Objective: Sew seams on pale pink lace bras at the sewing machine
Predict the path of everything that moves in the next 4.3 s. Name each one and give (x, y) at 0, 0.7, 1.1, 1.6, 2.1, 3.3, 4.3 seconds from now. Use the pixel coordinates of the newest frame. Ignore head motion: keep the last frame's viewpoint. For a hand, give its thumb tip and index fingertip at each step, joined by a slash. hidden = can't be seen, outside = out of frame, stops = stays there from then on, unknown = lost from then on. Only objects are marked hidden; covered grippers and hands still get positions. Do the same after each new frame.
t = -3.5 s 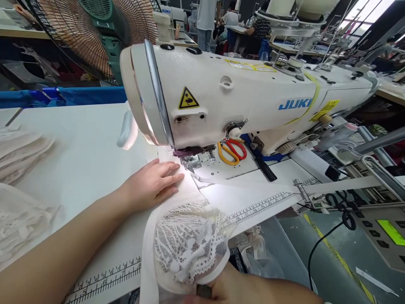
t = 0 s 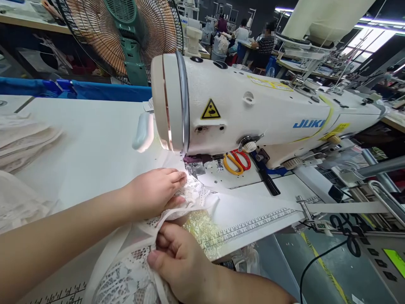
pale pink lace bra: (152, 236) (149, 218) (151, 193) (149, 189) (139, 223) (144, 213) (161, 217)
left hand: (183, 197)/(186, 183) (173, 185)/(178, 168) (176, 218)/(189, 214) (181, 221)/(196, 207) (178, 195)/(189, 192) (153, 186)/(158, 194) (168, 188)/(178, 182)
right hand: (133, 271)/(136, 246) (144, 230)/(129, 220) (212, 204)/(195, 200) (210, 208)/(198, 204) (205, 202)/(193, 189) (200, 210)/(191, 193) (191, 210)/(186, 205)

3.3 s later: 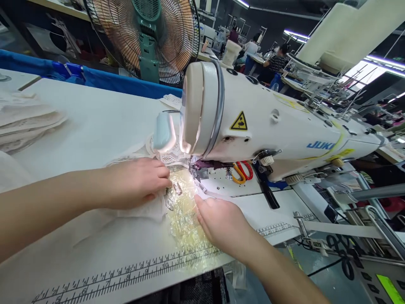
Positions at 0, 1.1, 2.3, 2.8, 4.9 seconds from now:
pale pink lace bra: (146, 211) (162, 218) (170, 204) (171, 194) (176, 180)
left hand: (158, 185)/(162, 193) (172, 188)/(182, 183) (176, 169)/(182, 166) (161, 211)/(166, 176) unknown
right hand: (202, 214)/(194, 196) (194, 214)/(188, 208) (195, 198)/(193, 189) (211, 218)/(195, 203) (212, 215)/(195, 199)

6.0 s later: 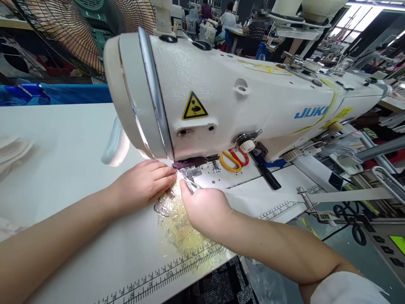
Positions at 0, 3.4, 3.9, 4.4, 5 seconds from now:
pale pink lace bra: (166, 162) (153, 157) stops
pale pink lace bra: (11, 156) outside outside (203, 299) outside
right hand: (194, 213)/(182, 180) outside (204, 274)/(227, 276) (202, 245)/(225, 257) (258, 269)/(241, 248)

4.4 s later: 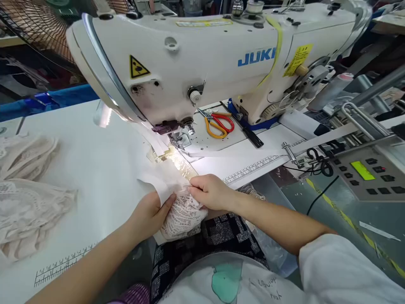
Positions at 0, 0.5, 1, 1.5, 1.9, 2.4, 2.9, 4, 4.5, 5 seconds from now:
pale pink lace bra: (179, 207) (198, 243) (188, 222) (183, 219) (184, 216) (186, 211) (184, 213) (189, 208) (174, 198) (161, 185)
left hand: (177, 193)/(179, 203) (184, 212)/(187, 206) (175, 176)/(183, 182) (150, 157)/(154, 161) (149, 153)/(158, 143) (161, 158)/(172, 150) (161, 162)/(173, 155) (161, 154)/(171, 151) (160, 144)/(168, 146) (151, 138)/(152, 150)
right hand: (188, 189)/(203, 193) (222, 193)/(215, 187) (194, 257)/(183, 229) (197, 252)/(193, 226) (194, 246)/(190, 226) (201, 236)/(198, 214) (198, 242)/(193, 219) unknown

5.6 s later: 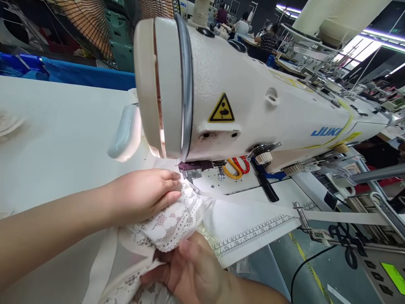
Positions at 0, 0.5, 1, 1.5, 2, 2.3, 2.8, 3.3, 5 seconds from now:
pale pink lace bra: (155, 232) (147, 240) (142, 234) (148, 196) (136, 216) (134, 234) (126, 221) (127, 217) (157, 216)
left hand: (179, 192)/(182, 192) (179, 198)/(179, 184) unknown
right hand: (179, 245)/(159, 218) (171, 248)/(157, 226) (163, 264)/(151, 230) (203, 204)/(194, 204) (200, 215)/(192, 211) (195, 212)/(187, 198) (186, 210)/(184, 186) (190, 220)/(185, 198) (194, 213)/(183, 203)

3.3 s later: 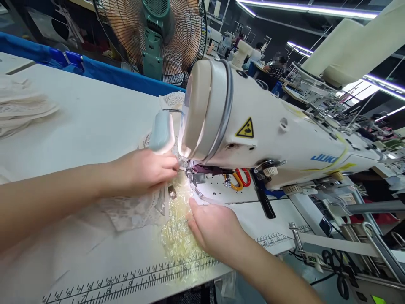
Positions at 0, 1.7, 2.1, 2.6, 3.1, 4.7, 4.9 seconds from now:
pale pink lace bra: (136, 207) (161, 212) (163, 206) (166, 190) (172, 182) stops
right hand: (191, 221)/(188, 199) (197, 214)/(186, 204) (195, 207)/(188, 194) (201, 213)/(190, 200) (203, 218)/(189, 187) (210, 219)/(191, 210) (206, 218)/(190, 207)

